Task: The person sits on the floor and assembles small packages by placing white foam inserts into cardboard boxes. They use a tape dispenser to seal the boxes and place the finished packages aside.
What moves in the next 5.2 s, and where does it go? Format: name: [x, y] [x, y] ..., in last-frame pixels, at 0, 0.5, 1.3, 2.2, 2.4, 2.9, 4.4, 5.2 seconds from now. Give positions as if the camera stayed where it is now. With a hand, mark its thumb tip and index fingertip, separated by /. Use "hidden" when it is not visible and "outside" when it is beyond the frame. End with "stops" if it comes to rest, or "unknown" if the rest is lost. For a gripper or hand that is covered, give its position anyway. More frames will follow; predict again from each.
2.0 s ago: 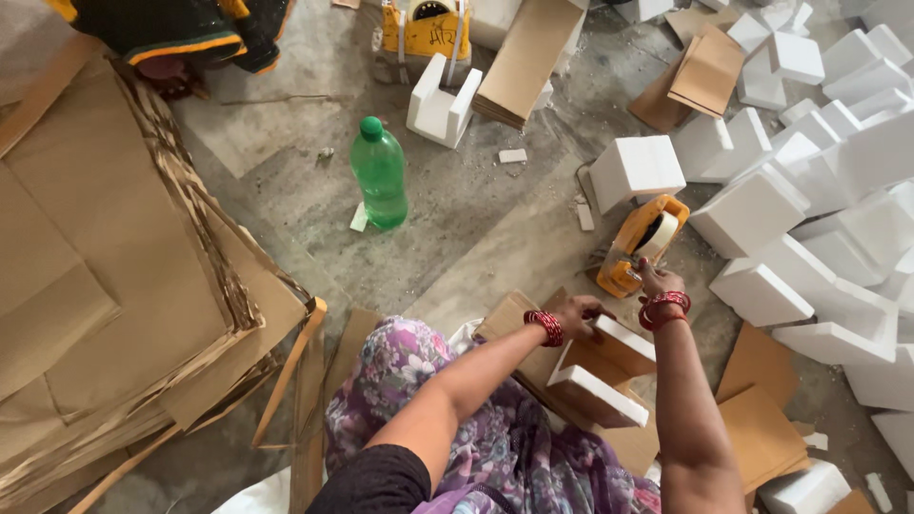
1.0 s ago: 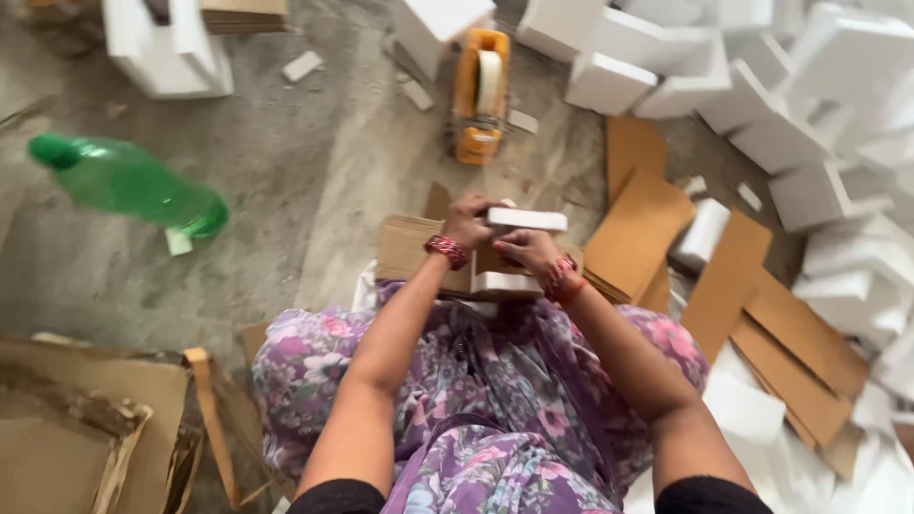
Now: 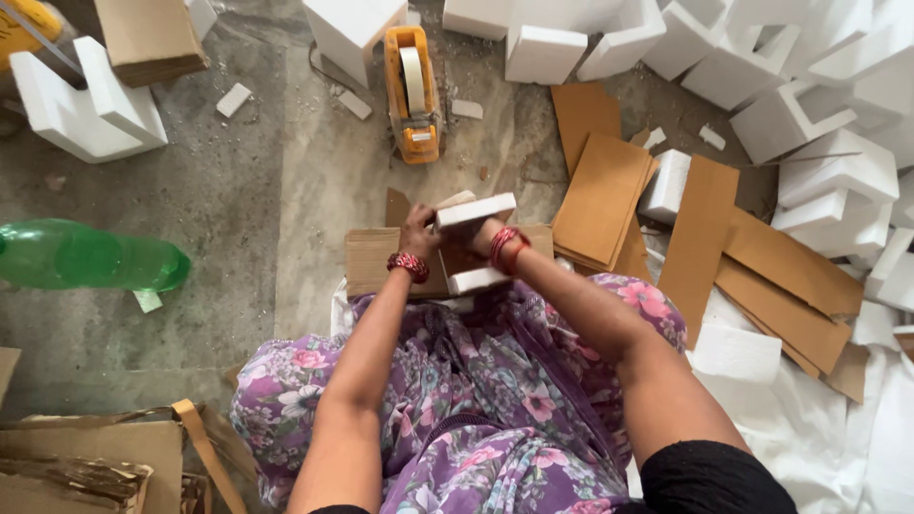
foam insert wrapped in brown cardboard: [476, 246] [476, 245] [477, 250] [474, 240] [475, 239] [486, 245] [462, 232] [464, 231]
left hand: [448, 229]/[443, 212] [448, 236]/[432, 227] [432, 231]/[427, 216] [438, 225]/[434, 202] [450, 227]/[435, 203] [454, 228]/[441, 211] [439, 207]/[434, 190] [434, 214]/[430, 195]
right hand: [453, 243]/[452, 233] [422, 150]/[423, 160] [426, 207]/[442, 207] [429, 189]/[437, 192] [425, 187]/[431, 188] [448, 232]/[451, 206] [434, 122]/[441, 130] [453, 236]/[452, 230]

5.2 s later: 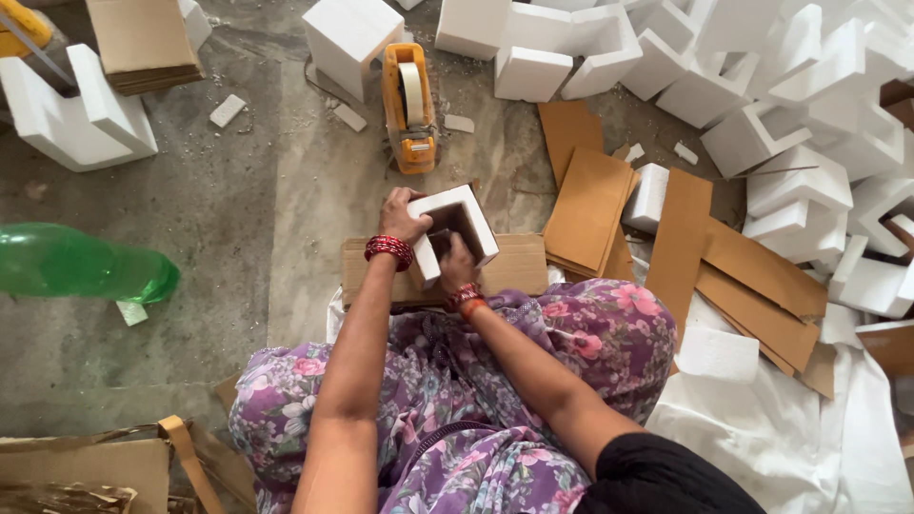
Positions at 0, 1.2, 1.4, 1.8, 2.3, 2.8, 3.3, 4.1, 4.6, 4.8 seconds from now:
foam insert wrapped in brown cardboard: [453, 233] [447, 250] [449, 250] [450, 270] [438, 292] [450, 302] [439, 307] hidden hidden hidden
white U-shaped foam insert: [800, 183] [800, 183] [800, 183] [800, 183] [800, 183] [800, 183] [800, 183] [800, 183] [783, 208] [791, 187]
white U-shaped foam insert: [794, 236] [794, 236] [794, 236] [794, 236] [794, 236] [794, 236] [794, 236] [794, 236] [794, 236] [833, 243]
left hand: [425, 216]/[421, 198] [422, 232]/[418, 213] [424, 234]/[418, 215] [427, 270]/[420, 248] [432, 319]/[429, 304] [439, 323]/[435, 306] [425, 298]/[417, 282] [402, 278]/[391, 260] unknown
right hand: [442, 239]/[441, 232] [418, 156]/[418, 163] [417, 152]/[416, 159] [419, 222]/[427, 216] [423, 244]/[432, 230] [438, 235]/[436, 209] [448, 282]/[452, 273] [787, 248]/[812, 245] [760, 228]/[773, 227] [815, 180]/[825, 188]

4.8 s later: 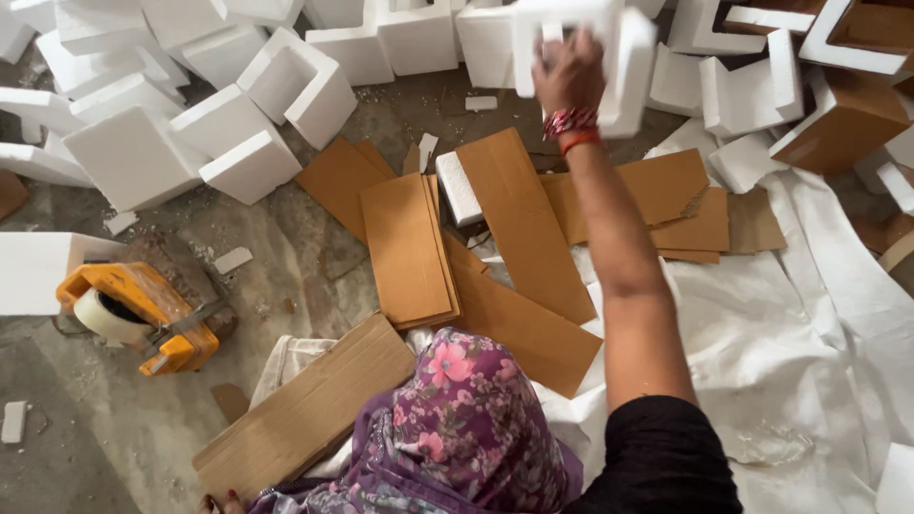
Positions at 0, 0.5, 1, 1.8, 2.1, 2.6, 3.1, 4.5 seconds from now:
white U-shaped foam insert: [563, 43] [319, 245] [382, 302] [317, 359] [307, 371] [305, 393] [307, 386] [267, 420]
white U-shaped foam insert: [626, 74] [485, 96] stops
long tan cardboard strip: [304, 408] [304, 408] [248, 456] [249, 462] [252, 476] [324, 386] [315, 421] [233, 513]
left hand: [235, 472]/[196, 482] [249, 449]/[218, 451] [247, 453]/[215, 456] [230, 440]/[232, 438] [261, 433]/[242, 421] [263, 446]/[242, 428] [275, 438]/[249, 430] [281, 477]/[229, 423]
right hand: [538, 51]/[553, 51] [330, 332]/[295, 289] [318, 363]/[320, 327] [217, 424]/[255, 377] [220, 407]/[253, 409] [388, 306]/[392, 295] [325, 363]/[336, 340] [360, 248]/[382, 192]

